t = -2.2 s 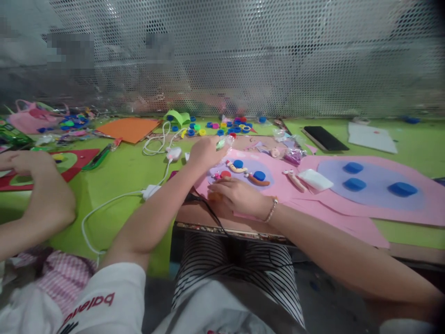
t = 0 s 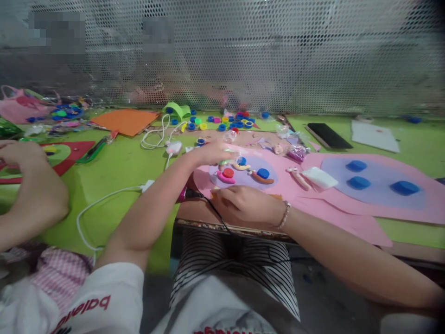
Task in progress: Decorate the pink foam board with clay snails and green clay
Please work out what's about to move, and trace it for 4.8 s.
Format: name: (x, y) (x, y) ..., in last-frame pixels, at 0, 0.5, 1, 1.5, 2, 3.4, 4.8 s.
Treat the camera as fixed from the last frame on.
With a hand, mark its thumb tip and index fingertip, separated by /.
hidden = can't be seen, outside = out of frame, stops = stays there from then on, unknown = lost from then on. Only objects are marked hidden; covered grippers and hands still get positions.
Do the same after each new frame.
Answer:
small plastic bag of green clay: (225, 156) (207, 169) stops
left hand: (237, 158)/(230, 166) (216, 170)/(215, 174) (217, 168)/(213, 172) (215, 171)/(212, 171) (218, 169)/(211, 172) (219, 168)/(210, 172) (221, 173)/(214, 176)
right hand: (225, 203)/(217, 198) (230, 201)/(219, 203) (224, 192)/(217, 197) (221, 201)/(212, 198) (223, 199)/(214, 198) (244, 194)/(230, 194) (226, 203)/(216, 195)

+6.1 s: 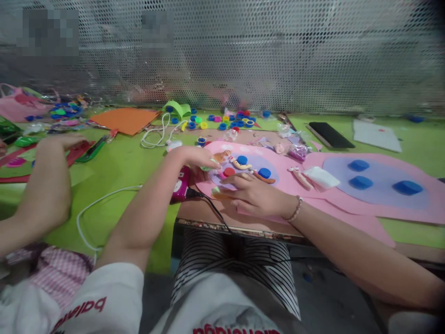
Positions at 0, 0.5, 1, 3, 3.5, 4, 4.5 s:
right hand: (232, 205)/(217, 195) (228, 203)/(215, 190) (222, 204)/(213, 192) (228, 202)/(217, 193) (234, 195)/(222, 190) (229, 202)/(218, 193) (221, 202)/(213, 191)

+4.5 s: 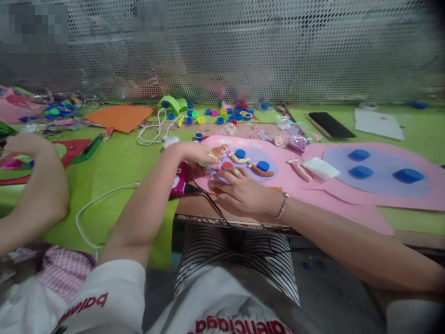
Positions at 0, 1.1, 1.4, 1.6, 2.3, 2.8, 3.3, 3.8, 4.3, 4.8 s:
right hand: (219, 196)/(211, 186) (221, 191)/(211, 184) (220, 193)/(211, 187) (220, 193)/(210, 187) (221, 190)/(210, 182) (223, 196)/(210, 185) (225, 195)/(212, 190) (228, 188)/(215, 185) (231, 189)/(220, 188) (232, 186)/(221, 187)

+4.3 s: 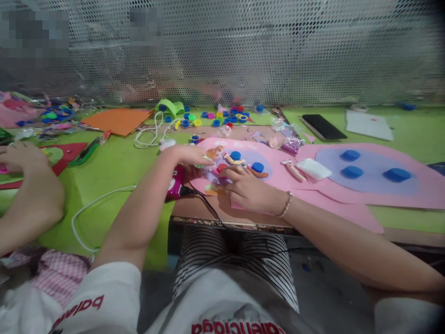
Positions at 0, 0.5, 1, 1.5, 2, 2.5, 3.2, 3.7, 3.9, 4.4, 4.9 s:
small plastic bag of green clay: (203, 168) (204, 167) (204, 168) (204, 168) (204, 168) (216, 159) (224, 154) (228, 159) (229, 159) (228, 157) (230, 166)
left hand: (217, 165)/(209, 168) (216, 164)/(208, 169) (217, 164)/(207, 172) (218, 164)/(208, 171) (218, 164)/(208, 170) (221, 169)/(223, 158) (226, 156)/(221, 165) (230, 170)/(225, 170) (230, 171)/(226, 170) (230, 168)/(222, 169) (232, 179)/(221, 179)
right hand: (226, 190)/(216, 190) (227, 187)/(217, 188) (227, 192)/(217, 190) (226, 193)/(216, 190) (228, 196)/(215, 189) (233, 171)/(230, 157) (236, 158)/(232, 152) (240, 161)/(235, 156) (239, 161)/(236, 155) (235, 164)/(235, 162) (231, 176)/(228, 166)

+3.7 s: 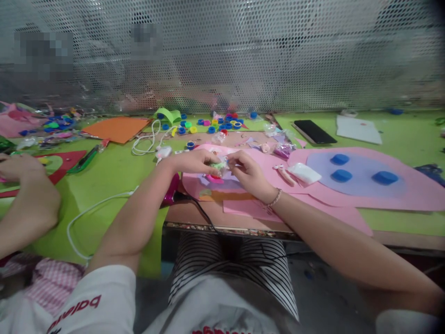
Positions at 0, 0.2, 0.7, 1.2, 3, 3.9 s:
small plastic bag of green clay: (220, 165) (220, 165) (219, 164) (221, 172) (203, 166) (203, 172)
left hand: (221, 176)/(217, 176) (221, 177)/(218, 176) (221, 174)/(215, 175) (223, 185)/(213, 185) (206, 176)/(192, 170) (202, 186)/(193, 174)
right hand: (231, 167)/(226, 163) (229, 167)/(226, 161) (226, 170)/(226, 169) (222, 182)/(218, 173) (219, 186)/(210, 188) (218, 199)/(210, 201)

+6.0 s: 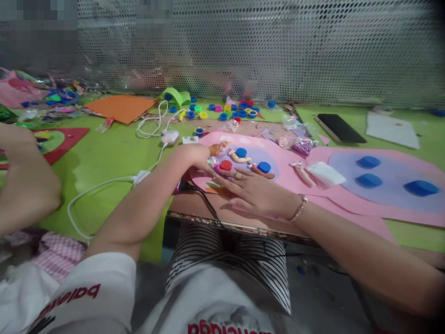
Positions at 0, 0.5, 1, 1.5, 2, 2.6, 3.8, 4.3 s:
right hand: (228, 205)/(215, 176) (235, 207)/(220, 179) (235, 207)/(221, 177) (237, 202)/(222, 182) (247, 198)/(229, 183) (228, 206)/(213, 180) (231, 195)/(214, 171) (228, 200)/(212, 184)

